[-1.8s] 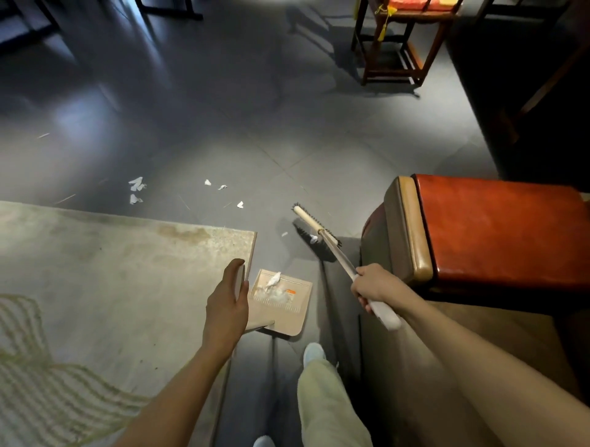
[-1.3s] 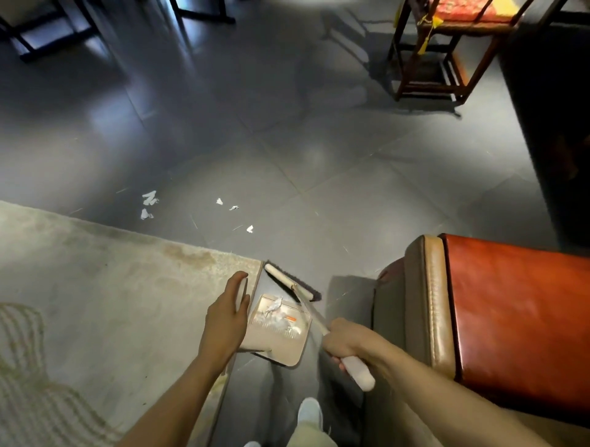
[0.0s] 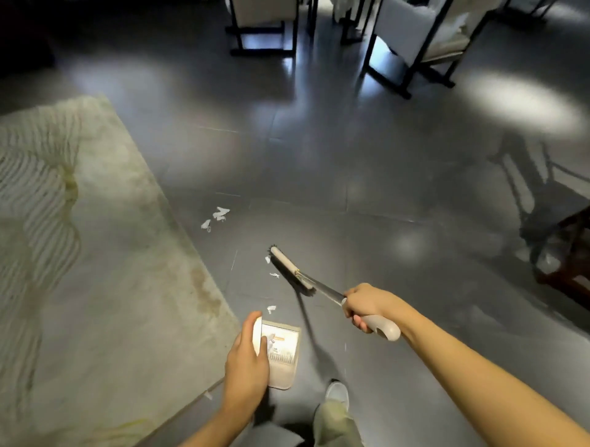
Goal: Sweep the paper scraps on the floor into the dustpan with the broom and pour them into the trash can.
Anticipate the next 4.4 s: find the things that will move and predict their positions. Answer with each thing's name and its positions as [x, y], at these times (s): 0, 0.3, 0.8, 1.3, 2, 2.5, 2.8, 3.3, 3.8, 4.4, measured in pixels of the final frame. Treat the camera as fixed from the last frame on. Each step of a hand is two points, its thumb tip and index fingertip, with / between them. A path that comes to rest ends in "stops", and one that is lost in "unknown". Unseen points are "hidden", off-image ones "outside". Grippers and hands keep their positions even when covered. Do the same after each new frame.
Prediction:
long-handled beige broom: [321, 288] [320, 246] [335, 278] [336, 260] [289, 378] outside outside outside [303, 431] outside
long-handled beige dustpan: [277, 356] [295, 323] [309, 305] [308, 317] [317, 438] outside outside outside outside outside
small white paper scrap: [268, 260] [285, 242] hidden hidden hidden hidden hidden hidden hidden hidden
left hand: [264, 332]/[264, 312] [277, 317]/[272, 299] [279, 296]/[271, 282] [275, 302]/[265, 285] outside outside outside outside outside outside
right hand: [355, 315]/[346, 314] [351, 262]/[344, 270] [371, 279]/[359, 289] [382, 258]/[362, 261] [328, 330]/[311, 344] outside outside [325, 424]/[322, 439] [354, 408]/[344, 411] [421, 423]/[387, 425]

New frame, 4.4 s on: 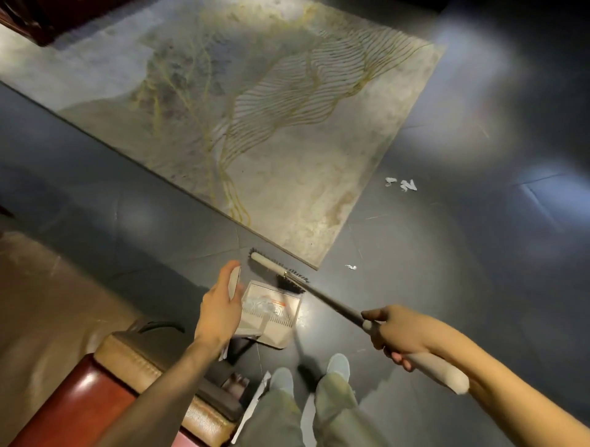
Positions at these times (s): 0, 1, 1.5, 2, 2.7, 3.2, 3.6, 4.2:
long-handled beige broom: [332, 303] [448, 308] [540, 223] [517, 170] [507, 130] [543, 116] [555, 103] outside
long-handled beige dustpan: [267, 315] [392, 292] [472, 247] [493, 157] [489, 120] [497, 117] [525, 88] [574, 18]
left hand: [241, 282]/[241, 262] [384, 237]/[390, 222] [443, 211]/[448, 197] [470, 135]/[471, 123] [471, 99]/[470, 90] [481, 98]/[484, 89] [507, 72]/[510, 63] outside
right hand: [377, 333]/[356, 315] [484, 340]/[466, 341] outside/[559, 252] [527, 199]/[516, 196] [528, 142]/[517, 149] [572, 125]/[551, 131] [567, 119]/[555, 122] outside

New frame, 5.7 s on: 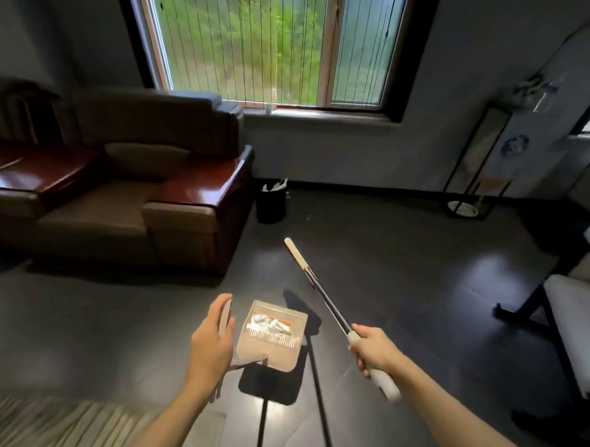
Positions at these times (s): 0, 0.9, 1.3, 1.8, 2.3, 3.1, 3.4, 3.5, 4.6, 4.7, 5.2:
long-handled beige broom: [329, 302] [325, 163] [331, 156] [345, 156] [339, 140] [329, 148] [326, 143] [325, 141] [332, 145] [329, 144] [323, 137]
long-handled beige dustpan: [271, 337] [286, 133] [281, 108] [290, 125] [291, 123] [287, 130] [290, 122] [292, 116] [324, 146] [321, 147] [317, 145]
left hand: [234, 315]/[230, 294] [270, 123]/[273, 107] [283, 122]/[295, 113] [305, 147]/[296, 142] [307, 149]/[295, 149] [299, 165]/[290, 166] [303, 156]/[293, 154] [306, 152]/[295, 151] [314, 138]/[310, 131] [313, 140]/[308, 133] [309, 141]/[305, 136]
right hand: [362, 353]/[352, 339] [337, 176]/[336, 174] [341, 168]/[340, 167] [354, 166]/[355, 166] [348, 151]/[349, 150] [339, 157]/[339, 156] [337, 152]/[336, 151] [336, 150]/[335, 149] [343, 149]/[342, 149] [341, 148]/[339, 149] [333, 138]/[330, 141]

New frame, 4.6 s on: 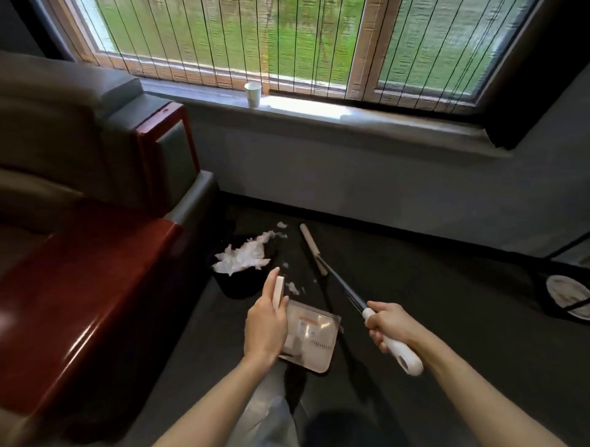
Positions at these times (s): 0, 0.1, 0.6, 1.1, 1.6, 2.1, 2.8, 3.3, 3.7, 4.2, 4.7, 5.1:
long-handled beige broom: [341, 284] [336, 270] [336, 211] [319, 196] [332, 198] [300, 208] [363, 258] [351, 252] [351, 307] [365, 374] [343, 397] [320, 428]
long-handled beige dustpan: [306, 337] [301, 321] [308, 263] [316, 241] [319, 245] [316, 243] [325, 286] [322, 305] [304, 348] [254, 435] [238, 446] outside
left hand: [285, 294]/[277, 264] [285, 283]/[278, 256] [291, 246]/[282, 228] [286, 245]/[275, 228] [289, 247]/[276, 231] [286, 243]/[272, 228] [303, 265]/[292, 245] [285, 300]/[276, 275] [263, 325]/[256, 297] [223, 384]/[227, 350] [202, 401]/[207, 365] [188, 389]/[203, 360]
right hand: [369, 324]/[368, 298] [364, 308]/[362, 285] [355, 224]/[350, 217] [340, 204]/[332, 205] [360, 192]/[353, 197] [323, 211]/[312, 212] [402, 268]/[384, 259] [372, 267]/[362, 265] [381, 327]/[365, 309] [411, 426]/[390, 391] [358, 431]/[352, 428] outside

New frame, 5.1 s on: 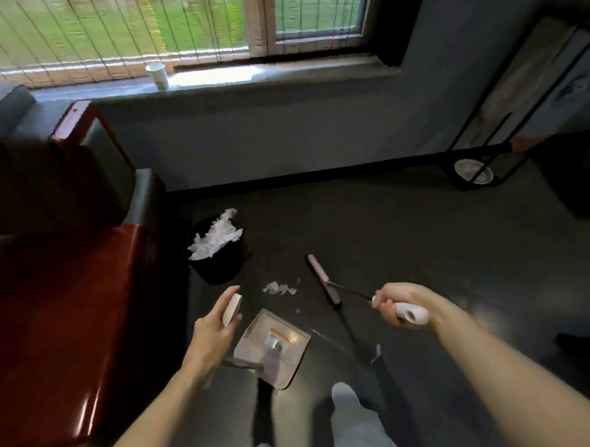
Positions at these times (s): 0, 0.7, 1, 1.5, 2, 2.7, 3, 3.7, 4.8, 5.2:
long-handled beige broom: [350, 291] [358, 394] [313, 353] [386, 415] outside [302, 337] [308, 293] [301, 285] [284, 314] [298, 299]
long-handled beige dustpan: [270, 349] [244, 403] [230, 403] [246, 411] outside [233, 389] [251, 362] [265, 318] [247, 343] [250, 336]
left hand: [241, 312]/[243, 285] [226, 361]/[232, 328] [212, 361]/[219, 329] [238, 362]/[250, 329] [257, 410]/[270, 368] [214, 352]/[220, 320] [226, 332]/[224, 301] [234, 289]/[227, 266] [222, 306]/[216, 291] [233, 303]/[229, 281]
right hand: [376, 310]/[380, 303] [362, 420]/[363, 416] [328, 369]/[338, 369] [403, 429]/[408, 429] outside [314, 323]/[316, 328] [327, 293]/[336, 287] [327, 298]/[314, 290] [305, 335]/[304, 337] [347, 302]/[327, 292]

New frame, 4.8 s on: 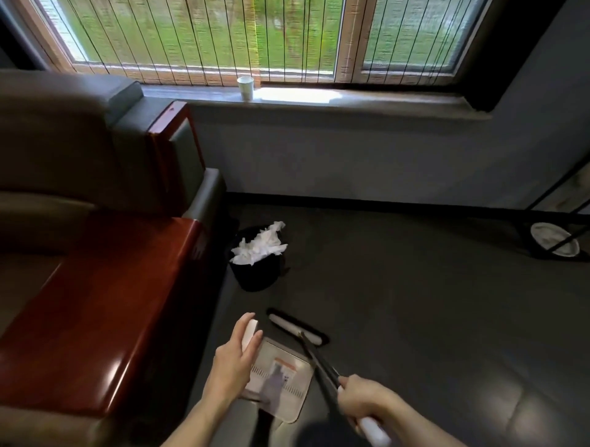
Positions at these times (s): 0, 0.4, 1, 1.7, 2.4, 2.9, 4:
long-handled beige broom: [319, 357] [342, 350] [407, 268] [349, 299] [383, 304] [373, 330] [380, 354]
long-handled beige dustpan: [277, 380] [283, 375] [297, 260] [247, 252] [257, 254] [261, 241] [262, 268]
left hand: [260, 331]/[257, 313] [273, 333]/[274, 308] [244, 268]/[248, 225] [239, 356]/[287, 358] [288, 399]/[298, 353] [287, 414]/[298, 369] outside/[284, 417]
right hand: [339, 389]/[335, 389] [398, 373]/[374, 350] [446, 296]/[429, 282] [386, 315]/[388, 312] [408, 328]/[403, 324] [405, 348]/[402, 345] [415, 373]/[407, 369]

